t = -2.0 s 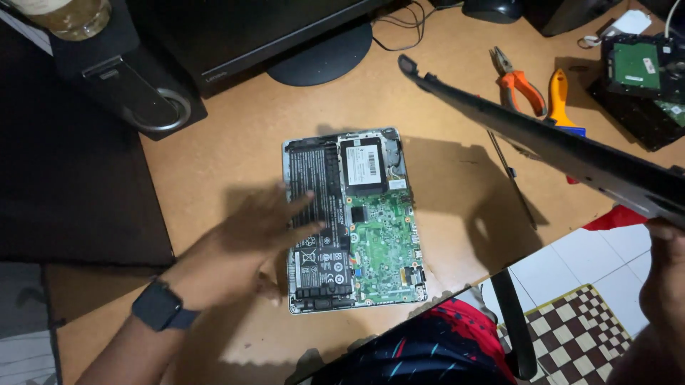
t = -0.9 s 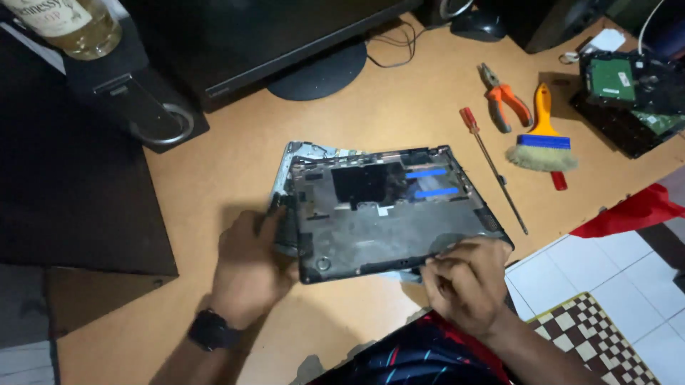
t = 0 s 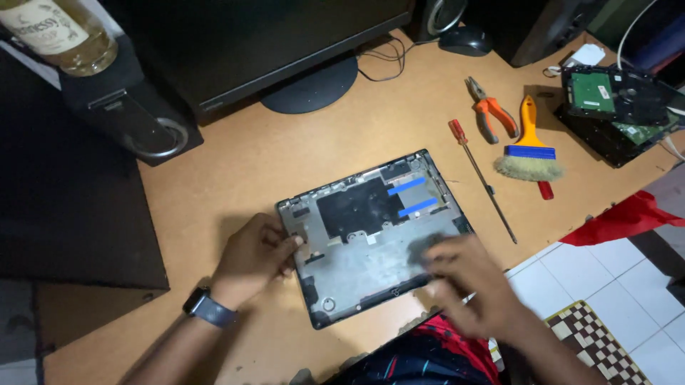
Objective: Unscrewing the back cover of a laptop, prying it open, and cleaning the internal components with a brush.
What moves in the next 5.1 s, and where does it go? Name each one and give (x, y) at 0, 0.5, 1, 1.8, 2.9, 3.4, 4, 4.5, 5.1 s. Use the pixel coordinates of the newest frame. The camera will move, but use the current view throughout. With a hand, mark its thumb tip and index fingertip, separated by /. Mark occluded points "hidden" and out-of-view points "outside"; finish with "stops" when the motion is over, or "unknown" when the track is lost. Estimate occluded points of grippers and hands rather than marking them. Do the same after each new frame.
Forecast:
black laptop back cover: (375, 237) (371, 230) (368, 233) (362, 231) (356, 212) (336, 204) (334, 196) stops
orange-handled brush: (529, 144) (528, 131) (468, 188) (405, 206) (345, 284) (382, 268) (387, 257) (371, 262) (451, 178)
left hand: (300, 239)/(288, 237) (290, 235)/(280, 228) (289, 238)/(288, 212) (287, 235)/(288, 215) (275, 225)/(269, 204) (263, 229)/(254, 208) (265, 241)/(244, 208) (264, 233)/(251, 205) (267, 228)/(248, 198)
right hand: (440, 275)/(433, 267) (505, 148)/(544, 118) (457, 188)/(462, 190) (424, 222)/(398, 191) (369, 271)/(359, 264) (379, 284)/(381, 248) (385, 273)/(392, 249) (391, 278)/(389, 272) (445, 171)/(455, 169)

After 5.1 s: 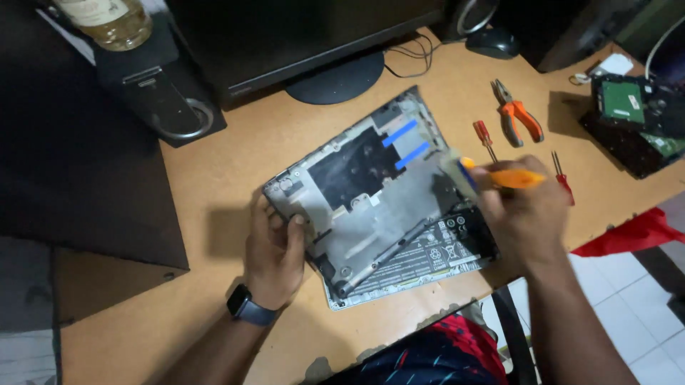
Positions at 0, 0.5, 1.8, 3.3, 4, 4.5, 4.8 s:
black laptop back cover: (364, 192) (366, 189) (365, 196) (368, 182) (371, 170) (368, 179) (366, 180)
orange-handled brush: (487, 178) hidden (406, 155) (315, 255) (337, 216) (389, 229) (465, 186)
left hand: (298, 217)/(279, 186) (298, 215)/(273, 184) (289, 214)/(274, 177) (292, 237)/(306, 213) (290, 223)/(278, 192) (290, 218)/(279, 185) (292, 218)/(279, 184)
right hand: (476, 171)/(487, 169) (673, 175)/(638, 173) (406, 162)/(396, 155) (341, 278)/(320, 265) (341, 218)/(330, 210) (398, 242)/(383, 240) (471, 190)/(464, 185)

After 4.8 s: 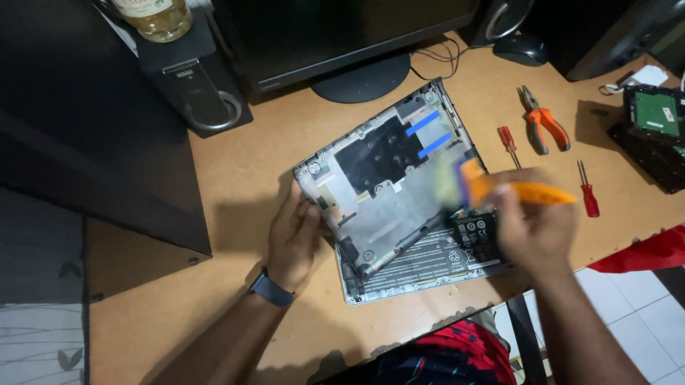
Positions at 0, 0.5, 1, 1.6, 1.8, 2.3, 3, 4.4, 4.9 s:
black laptop back cover: (391, 176) (394, 176) (390, 172) (394, 177) (391, 175) (392, 182) (390, 184) (391, 183) (393, 190)
orange-handled brush: (492, 186) (501, 181) (541, 155) (527, 146) (445, 198) (574, 151) (500, 195) (503, 144) (494, 133)
left hand: (316, 209)/(304, 176) (318, 206)/(320, 180) (317, 206)/(323, 182) (315, 198)/(314, 169) (314, 196)/(312, 166) (312, 198)/(315, 169) (314, 200)/(313, 173) (322, 208)/(299, 169) (323, 210)/(305, 170)
right hand: (498, 191)/(491, 186) (504, 181)/(496, 177) (547, 157)/(539, 156) (546, 140)/(528, 138) (471, 186)/(457, 178) (601, 141)/(593, 138) (511, 199)/(501, 192) (497, 145)/(493, 138) (493, 132)/(480, 131)

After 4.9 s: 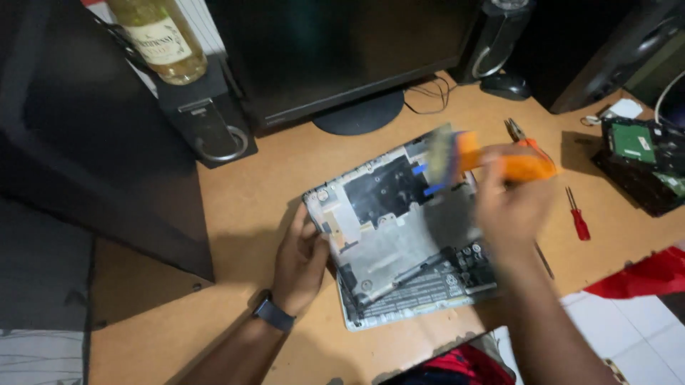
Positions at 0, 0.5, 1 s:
black laptop back cover: (391, 214) (395, 190) (457, 199)
orange-handled brush: (482, 160) (589, 132) (664, 206)
left hand: (325, 233)/(308, 195) (314, 228)/(286, 189) (325, 191)/(320, 131)
right hand: (480, 160)/(468, 159) (589, 136)/(579, 126) (613, 197)/(609, 187)

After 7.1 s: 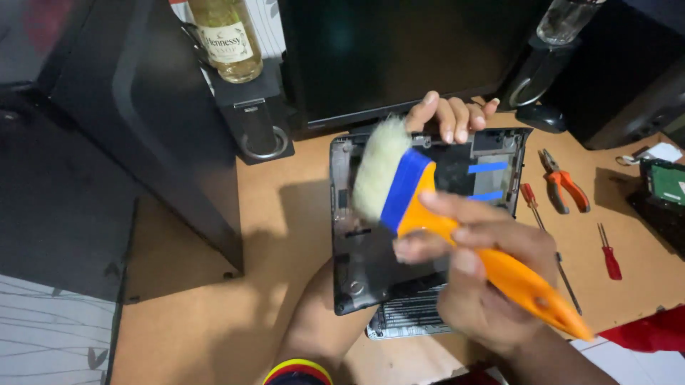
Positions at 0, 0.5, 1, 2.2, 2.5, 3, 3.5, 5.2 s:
black laptop back cover: hidden hidden (425, 213) (400, 179) (545, 121) (476, 143) (548, 125) (417, 108)
orange-handled brush: (444, 225) (436, 280) (439, 334) (521, 303) (609, 223) (680, 189) (591, 226) (601, 260)
right hand: (458, 255)/(455, 236) (454, 310)/(431, 270) (442, 359)/(416, 331) (478, 360)/(477, 238) (610, 159)/(614, 197) outside (630, 252)/(517, 182) (634, 265)/(607, 237)

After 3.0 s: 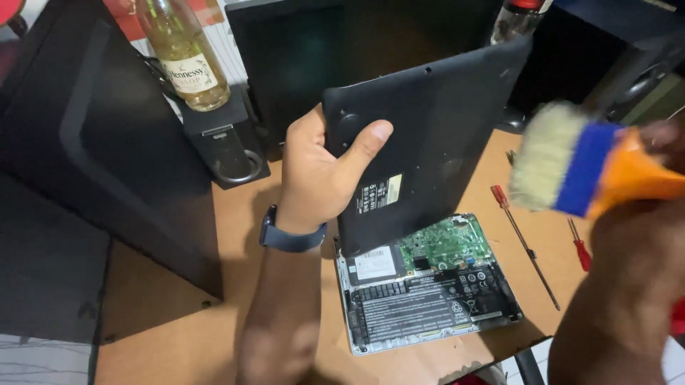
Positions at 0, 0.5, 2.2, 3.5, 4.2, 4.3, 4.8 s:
black laptop back cover: (423, 144) (484, 123) (364, 115) (330, 114) (340, 142) (342, 142) (356, 140)
orange-handled brush: (621, 171) (517, 213) (561, 245) (507, 235) (524, 246) (521, 247) (512, 261)
left hand: (383, 126)/(377, 102) (424, 134)/(421, 125) (231, 77)/(246, 60) (186, 85)/(202, 46) (192, 95)/(201, 61) (195, 97)/(200, 61) (210, 101)/(218, 59)
right hand: (684, 158)/(659, 148) (541, 235)/(457, 178) (589, 247)/(566, 222) (501, 254)/(498, 231) (515, 256)/(510, 232) (512, 256)/(510, 233) (507, 269)/(497, 235)

